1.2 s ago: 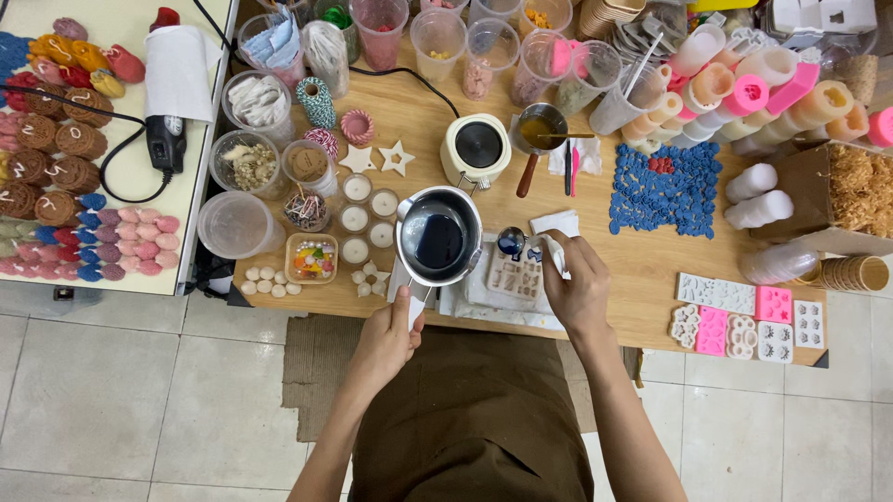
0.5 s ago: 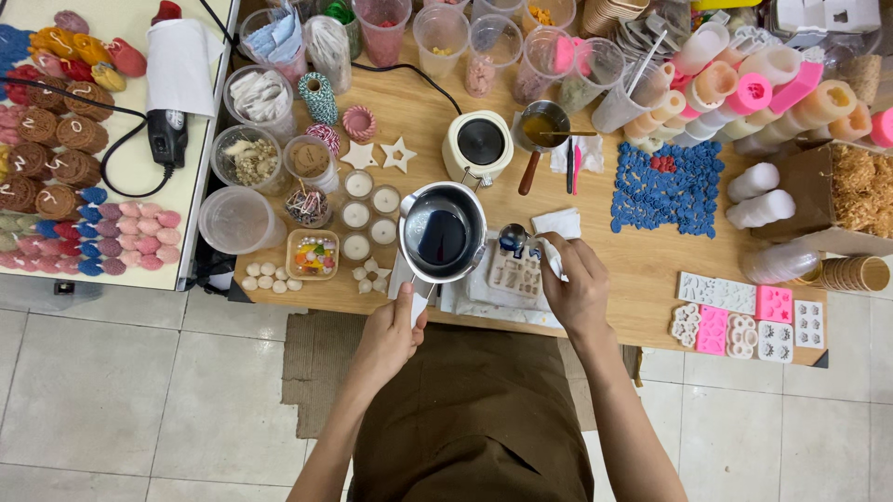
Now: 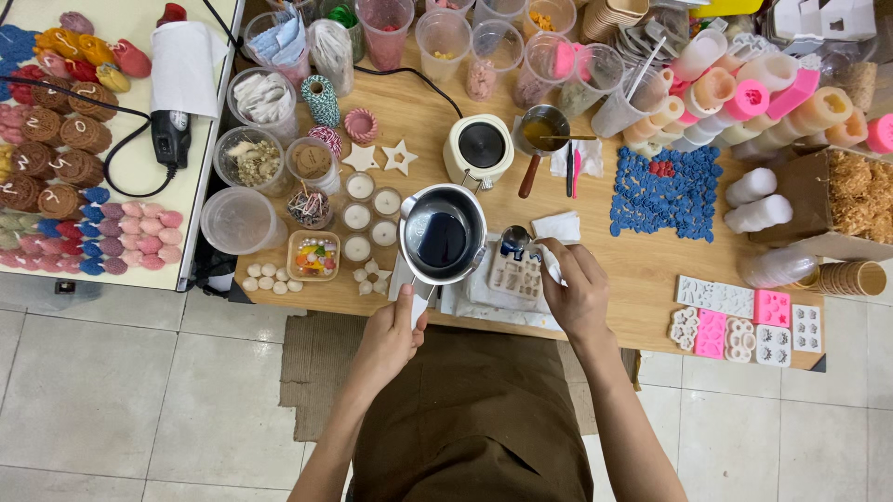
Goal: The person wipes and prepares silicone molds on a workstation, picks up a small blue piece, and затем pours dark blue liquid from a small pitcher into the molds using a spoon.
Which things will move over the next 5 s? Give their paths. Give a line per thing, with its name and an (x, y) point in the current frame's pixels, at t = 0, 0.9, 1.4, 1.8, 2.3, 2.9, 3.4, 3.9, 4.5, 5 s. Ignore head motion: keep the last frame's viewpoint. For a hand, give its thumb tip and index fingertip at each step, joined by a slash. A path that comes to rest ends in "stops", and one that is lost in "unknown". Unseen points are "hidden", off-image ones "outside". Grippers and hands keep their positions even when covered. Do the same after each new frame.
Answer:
metal spoon with white handle: (536, 247) (532, 250) (529, 252) (528, 256) (528, 260) (524, 268) (526, 272) (523, 273) (525, 276) (536, 275)
right hand: (543, 256)/(542, 240) (539, 267)/(537, 247) (545, 271)/(534, 250) (547, 277)/(531, 254) (553, 283)/(530, 260) (542, 283)/(527, 270) (546, 287)/(530, 275) (541, 289)/(525, 275) (542, 294)/(528, 280) (549, 290)/(543, 282)

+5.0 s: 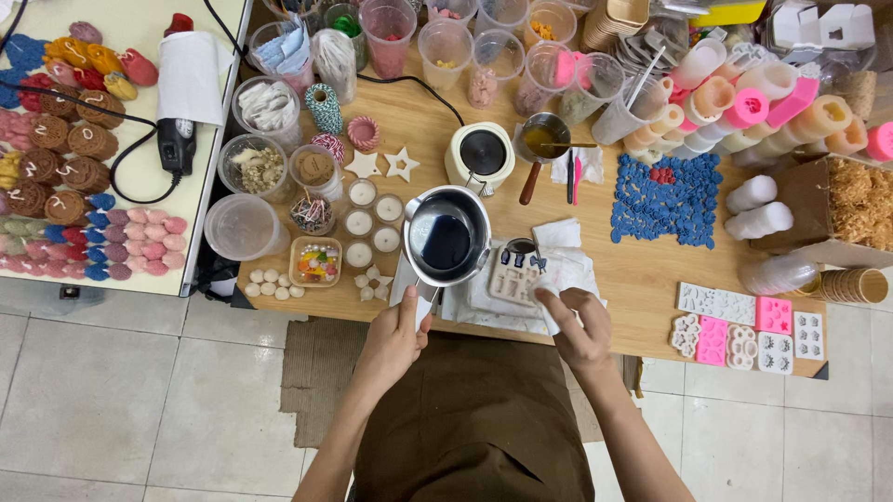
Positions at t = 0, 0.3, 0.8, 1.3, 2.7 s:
steel pitcher with white handle: (445, 240) (459, 243) (499, 254) (500, 251) (440, 243)
metal spoon with white handle: (536, 282) (542, 250) (530, 252) (544, 246) (549, 272)
left hand: (409, 288)/(424, 335) (424, 290)/(436, 338) (456, 303)/(462, 351) (458, 300)/(462, 350) (409, 292)/(421, 336)
right hand: (549, 296)/(543, 288) (564, 263)/(563, 250) (538, 264)/(537, 244) (558, 251)/(560, 238) (561, 282)/(561, 268)

